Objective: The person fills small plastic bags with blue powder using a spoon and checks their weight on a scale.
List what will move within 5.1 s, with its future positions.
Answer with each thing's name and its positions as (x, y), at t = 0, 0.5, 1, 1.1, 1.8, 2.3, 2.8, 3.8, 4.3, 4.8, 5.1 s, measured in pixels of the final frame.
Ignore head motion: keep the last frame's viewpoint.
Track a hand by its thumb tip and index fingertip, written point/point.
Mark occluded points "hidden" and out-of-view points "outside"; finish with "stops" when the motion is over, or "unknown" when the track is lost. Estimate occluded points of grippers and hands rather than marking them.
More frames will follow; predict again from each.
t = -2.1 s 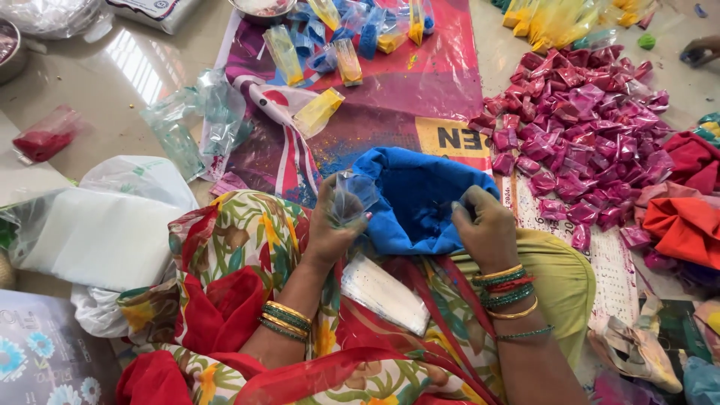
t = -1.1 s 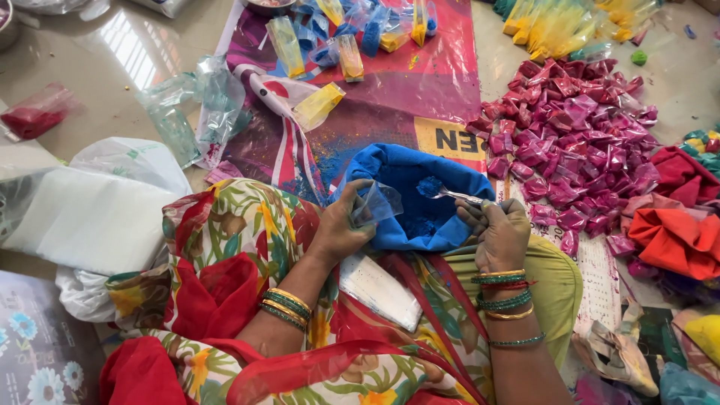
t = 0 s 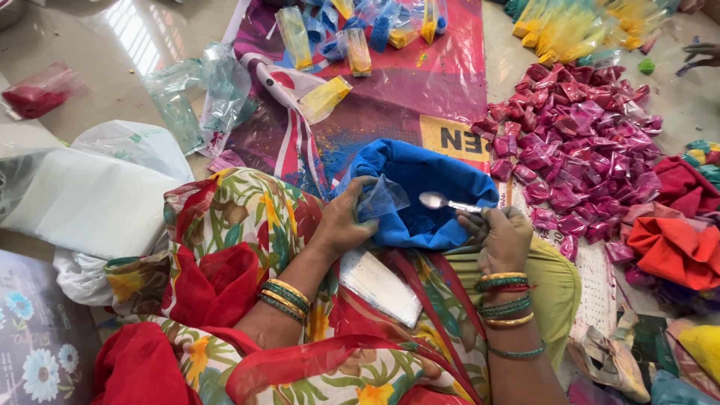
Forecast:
metal spoon: (452, 204) (466, 197) (452, 196) (452, 195) (435, 201) (456, 202) (455, 192) (454, 201) (456, 203) (446, 194) (444, 193)
right hand: (492, 205)/(492, 209) (489, 201)/(493, 205) (491, 204)/(494, 212) (492, 205)/(495, 213) (456, 217)/(459, 227) (486, 203)/(485, 203) (486, 200)/(491, 205) (485, 208)/(484, 214) (475, 205)/(475, 205) (483, 205)/(485, 210) (487, 207)/(487, 212)

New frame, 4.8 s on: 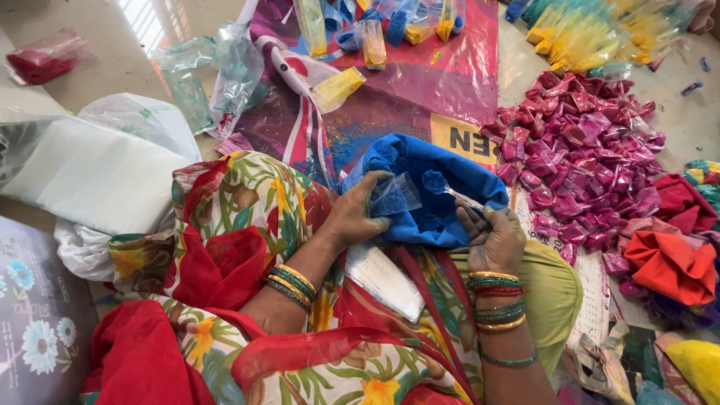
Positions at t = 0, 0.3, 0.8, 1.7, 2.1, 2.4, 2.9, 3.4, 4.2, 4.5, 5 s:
metal spoon: (454, 194) (454, 192) (459, 192) (481, 201) (461, 194) (453, 195) (419, 225) hidden hidden hidden hidden
small clear plastic bag: (394, 196) (393, 196) (393, 195) (395, 196) (393, 196) (391, 194) (390, 200) (389, 197) (402, 174) (408, 176) (413, 167)
left hand: (390, 224)/(390, 174) (389, 223)/(389, 173) (387, 224)/(388, 171) (389, 224)/(389, 172) (389, 223)/(387, 172) (388, 222)/(387, 170) (391, 225)/(389, 174) (390, 223)/(387, 173) (405, 224)/(382, 152) (384, 196)/(379, 160) (383, 189)/(380, 185)
right hand: (491, 207)/(493, 212) (496, 209)/(496, 214) (482, 210)/(480, 221) (497, 205)/(497, 205) (496, 210)/(496, 216) (492, 210)/(491, 212) (429, 236)/(440, 248) (471, 217)/(468, 219) (426, 181)/(429, 173) (434, 177)/(432, 169) (449, 175)/(446, 170)

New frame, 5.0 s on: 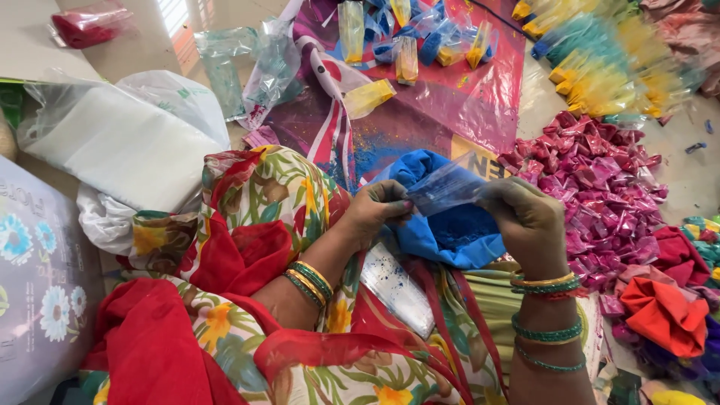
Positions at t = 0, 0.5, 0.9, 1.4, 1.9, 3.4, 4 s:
metal spoon: hidden hidden hidden hidden hidden (479, 231) (493, 194)
small clear plastic bag: (444, 188) (437, 188) (434, 185) (428, 200) (415, 181) (420, 198) (425, 205)
left hand: (408, 204)/(405, 200) (407, 202)/(404, 197) (404, 199)/(404, 184) (425, 233)/(432, 190) (415, 214)/(422, 186) (397, 181)/(414, 189) (394, 184)/(414, 194)
right hand: (482, 201)/(481, 196) (458, 205)/(460, 194) (459, 203)/(465, 192) (449, 184)/(453, 178) (462, 244)/(469, 233) (520, 229)/(525, 235) (544, 191)/(549, 198)

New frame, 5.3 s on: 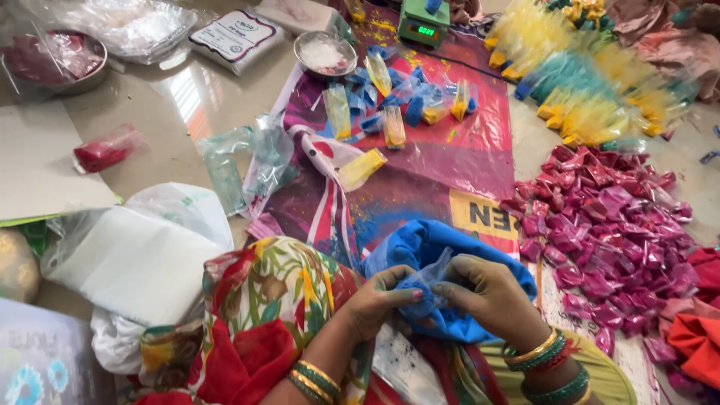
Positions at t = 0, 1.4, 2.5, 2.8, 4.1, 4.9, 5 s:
small clear plastic bag: hidden hidden (444, 346) (453, 349) (438, 333) (434, 348) (432, 351)
left hand: (417, 290)/(421, 281) (355, 227)/(376, 228) (429, 317)/(436, 303) (432, 313)/(430, 311) (439, 327)/(429, 322) (437, 332)/(433, 334) (436, 332)/(434, 335)
right hand: (439, 289)/(446, 284) (458, 214)/(454, 211) (458, 364)/(455, 331) (464, 358)/(454, 326) (444, 349)/(437, 321) (460, 368)/(445, 354) (454, 365)/(441, 345)

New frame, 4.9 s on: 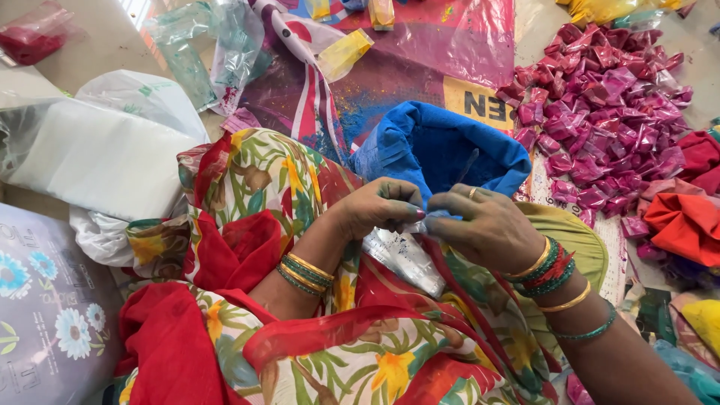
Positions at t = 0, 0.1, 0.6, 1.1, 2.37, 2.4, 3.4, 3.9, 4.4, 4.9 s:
metal spoon: (469, 165) (469, 165) (469, 165) (469, 165) hidden hidden hidden (443, 175) (440, 172) (447, 158)
small clear plastic bag: (417, 225) (416, 227) (413, 223) (425, 215) (395, 166) (393, 165) (384, 160) (383, 155) (382, 155) (387, 160)
left hand: (420, 212)/(417, 215) (420, 211)/(418, 215) (412, 201)/(411, 206) (428, 201)/(423, 200) (401, 195)/(392, 136) (400, 193)/(390, 135) (392, 189)/(378, 130) (392, 185)/(374, 126) (389, 182)/(369, 125) (394, 189)/(378, 127)
right hand: (441, 237)/(427, 226) (435, 236)/(423, 219) (441, 249)/(428, 239) (442, 248)/(430, 228) (460, 158)/(478, 166) (460, 156)/(477, 163) (456, 156)/(464, 160) (447, 167)/(449, 170) (445, 167)/(447, 169) (479, 155)/(484, 163)

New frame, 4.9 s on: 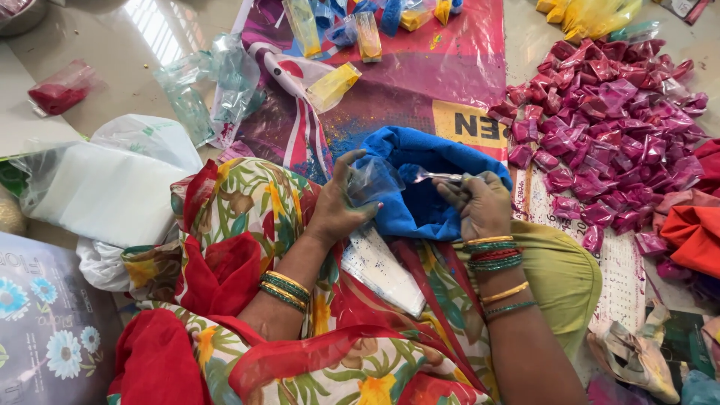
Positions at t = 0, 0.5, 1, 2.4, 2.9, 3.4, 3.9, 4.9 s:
metal spoon: (436, 175) (434, 179) (445, 197) (402, 201) (437, 202) (430, 178) (451, 174) (429, 191)
right hand: (468, 172)/(473, 179) (453, 187)/(451, 186) (462, 186)/(464, 194) (416, 207)/(425, 215) (439, 192)/(443, 199) (453, 174)/(459, 183) (491, 178)/(494, 187) (431, 188)/(435, 191)

